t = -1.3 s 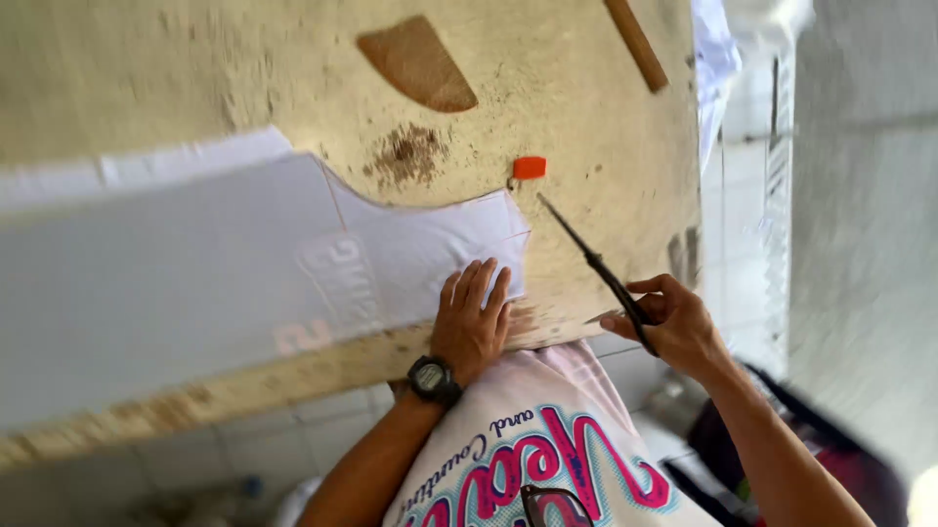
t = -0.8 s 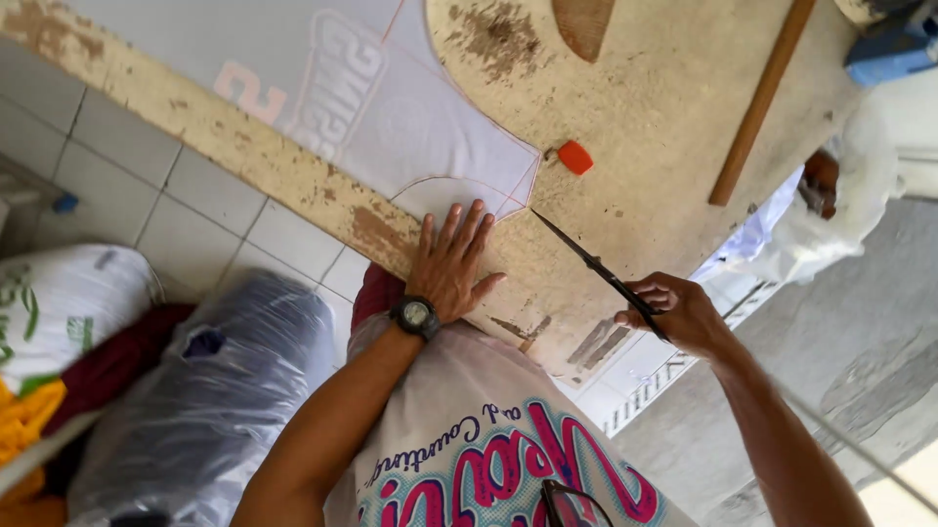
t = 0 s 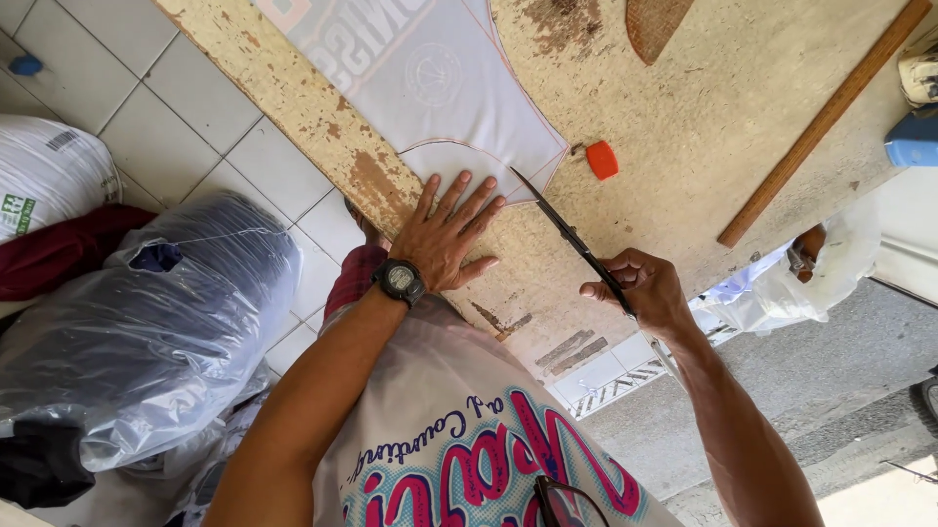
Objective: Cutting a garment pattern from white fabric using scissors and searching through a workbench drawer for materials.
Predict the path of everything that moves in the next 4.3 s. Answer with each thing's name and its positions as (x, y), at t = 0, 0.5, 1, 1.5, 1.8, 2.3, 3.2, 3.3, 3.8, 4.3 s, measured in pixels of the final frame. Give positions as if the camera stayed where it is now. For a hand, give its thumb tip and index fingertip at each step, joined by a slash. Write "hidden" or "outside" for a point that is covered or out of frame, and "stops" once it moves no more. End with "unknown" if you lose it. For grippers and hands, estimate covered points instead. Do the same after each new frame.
black tailor's scissors: (582, 249) (581, 243) (584, 230) (578, 219) (580, 217) (573, 201) (571, 189) (571, 188) (644, 219) (604, 285)
small white fabric neckline scrap: (454, 167) (454, 167) (454, 167) (454, 167) (454, 167) (454, 167) (454, 167) (454, 167) (459, 199) (601, 277)
left hand: (500, 255)/(506, 197) (500, 256)/(507, 199) (498, 258)/(508, 199) (499, 257)/(508, 199) (498, 258)/(508, 199) (499, 259)/(508, 201) (500, 261)/(509, 201) (499, 261)/(509, 201) (476, 246)/(472, 200) (571, 286)/(595, 270)
right hand: (582, 291)/(596, 273) (588, 290)/(603, 275) (593, 273)/(608, 255) (583, 262)/(597, 237) (591, 261)/(606, 239) (584, 244)/(596, 218) (585, 228)/(596, 203) (586, 227)/(596, 202) (671, 271)/(667, 238) (584, 324)/(604, 311)

